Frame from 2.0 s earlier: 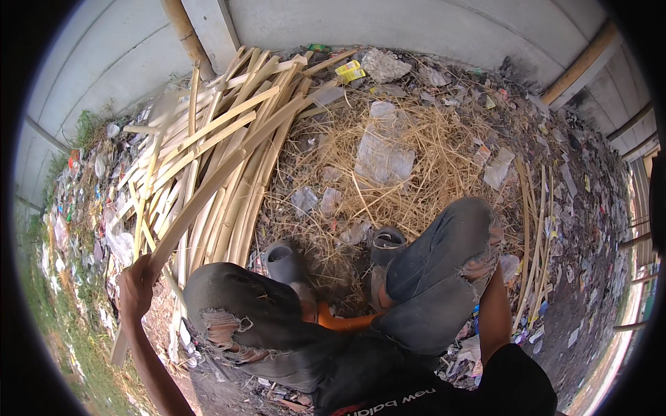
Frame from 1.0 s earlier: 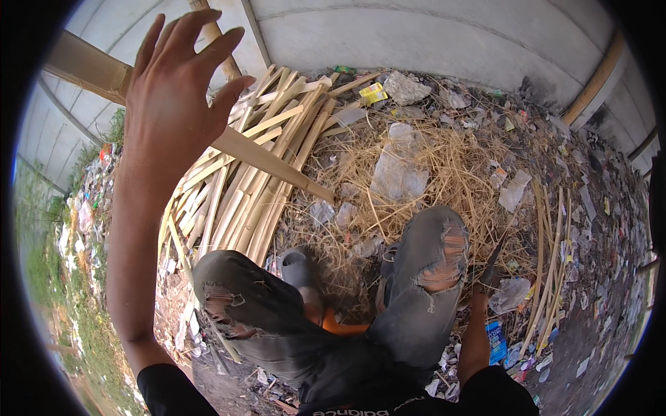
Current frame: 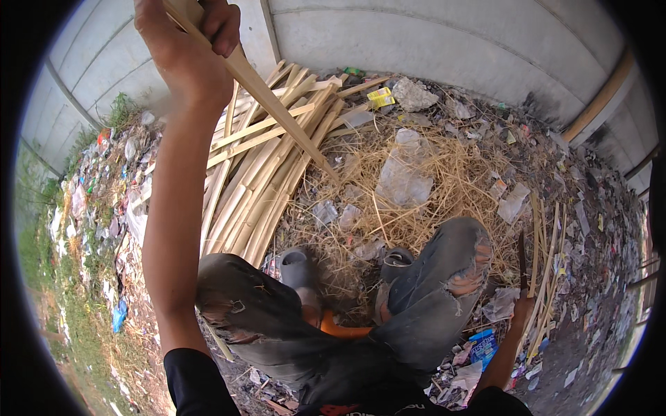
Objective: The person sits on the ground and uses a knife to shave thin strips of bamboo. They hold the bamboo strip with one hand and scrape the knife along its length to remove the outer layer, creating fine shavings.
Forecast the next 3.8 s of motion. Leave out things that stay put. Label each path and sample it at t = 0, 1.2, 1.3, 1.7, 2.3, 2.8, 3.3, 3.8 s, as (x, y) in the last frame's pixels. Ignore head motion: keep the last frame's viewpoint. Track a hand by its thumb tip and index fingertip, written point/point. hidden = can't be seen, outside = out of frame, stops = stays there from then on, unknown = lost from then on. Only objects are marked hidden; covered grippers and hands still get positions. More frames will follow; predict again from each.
long split bamboo slat: (248, 78) (366, 75) (378, 72) (377, 74) (367, 59) (367, 68) (356, 51) (344, 43)
machete with wooden handle: (522, 268) (537, 136) (396, 155) (507, 112) (448, 118) (379, 212) (476, 121) (400, 158)
right hand: (521, 292)/(523, 300) (487, 169)/(457, 169) (390, 200)/(385, 214) (479, 145)/(446, 155) (443, 151)/(425, 175) (379, 229)/(379, 247) (418, 174)/(402, 185) (395, 199)/(391, 219)

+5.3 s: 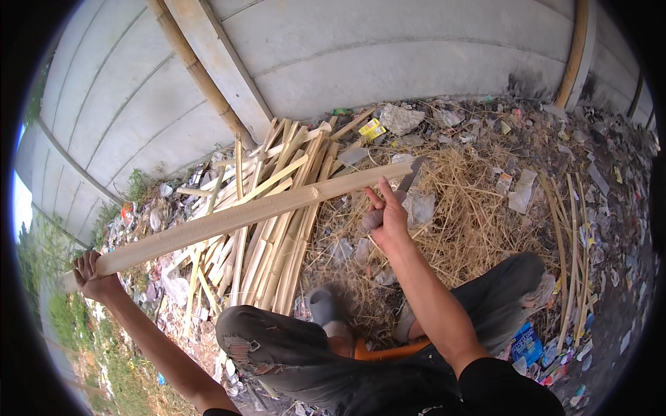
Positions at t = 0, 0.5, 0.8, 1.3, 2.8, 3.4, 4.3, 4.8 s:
long split bamboo slat: (245, 215) (332, 181) (350, 181) (252, 150) (327, 141) (315, 142) (304, 137) (302, 137)
machete with wooden handle: (403, 187) (425, 157) (428, 88) (436, 180) (364, 217) (401, 135) (372, 227) (363, 236)
left hand: (73, 266)/(78, 267) (185, 205)/(142, 196) (334, 230)/(317, 193) (232, 89)/(221, 92) (301, 65)/(311, 81) (283, 72)/(294, 91) (270, 74)/(282, 91) (267, 78)/(278, 94)
right hand: (382, 178)/(376, 186) (400, 144)/(397, 152) (361, 157)/(370, 159) (404, 206)/(410, 216) (369, 233)/(372, 252) (393, 183)/(376, 207) (372, 239)/(372, 258) (363, 256)/(363, 276)

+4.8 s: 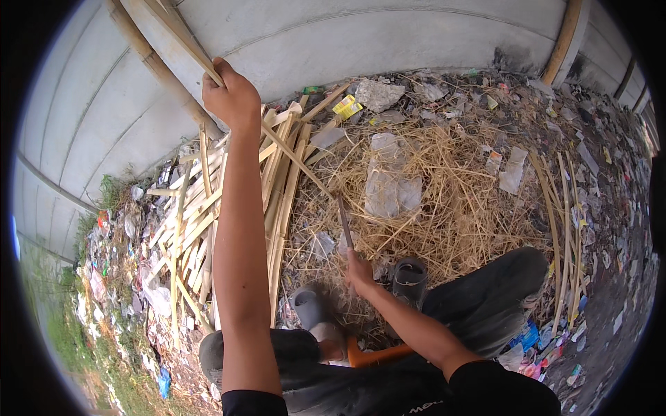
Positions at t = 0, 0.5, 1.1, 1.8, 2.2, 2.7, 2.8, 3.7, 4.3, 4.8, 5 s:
long split bamboo slat: (265, 128) (264, 121) (261, 122) (246, 125) (252, 125) (252, 113) (253, 112) (271, 110) (265, 112) (245, 124) (245, 124)
machete with wooden handle: (346, 229) (371, 138) (356, 161) (376, 162) (401, 150) (399, 145) (396, 144) (395, 143) (365, 167) (365, 179) (373, 177)
left hand: (217, 60)/(232, 77) (225, 54)/(235, 81) (222, 55)/(228, 85) (223, 78)/(218, 96) (229, 80)/(236, 91) (220, 52)/(243, 73) (222, 50)/(245, 72) (246, 46)/(266, 66) (236, 47)/(254, 67) (206, 69)/(224, 84) (205, 73)/(225, 87)
right hand: (348, 251)/(349, 272) (360, 198)/(347, 217) (351, 220)/(351, 237) (362, 231)/(350, 248) (388, 225)/(367, 239) (398, 207)/(384, 235) (396, 209)/(383, 237) (397, 207)/(378, 232) (369, 206)/(364, 233) (370, 218)/(364, 242) (360, 230)/(354, 249)

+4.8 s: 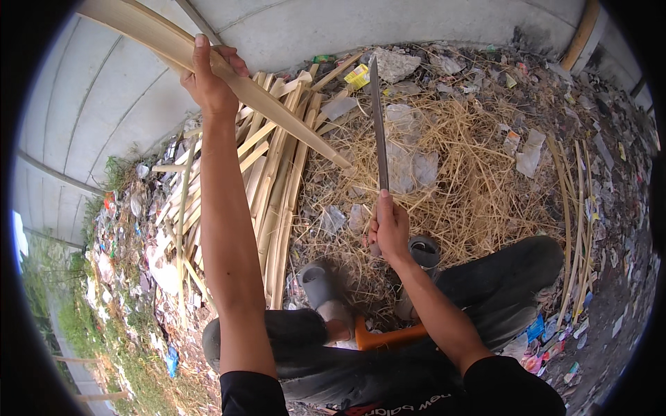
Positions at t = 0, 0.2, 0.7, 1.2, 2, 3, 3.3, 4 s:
long split bamboo slat: (248, 92) (247, 91) (245, 95) (268, 84) (301, 88) (278, 88) (282, 88) (284, 87)
machete with wooden handle: (381, 151) (390, 149) (392, 140) (383, 141) (415, 110) (383, 122) (368, 199) (380, 165)
left hand: (202, 35)/(223, 50) (201, 39)/(224, 53) (195, 43)/(220, 55) (227, 14)/(253, 36) outside/(258, 13) (232, 11)/(231, 31) (235, 9)/(232, 29) (236, 11)/(236, 27)
right hand: (385, 193)/(377, 219) (374, 206)/(367, 226) (372, 212)/(367, 229) (391, 192)/(384, 220) (418, 181)/(400, 216) (390, 191)/(380, 214) (378, 220)/(377, 240) (388, 201)/(383, 230)

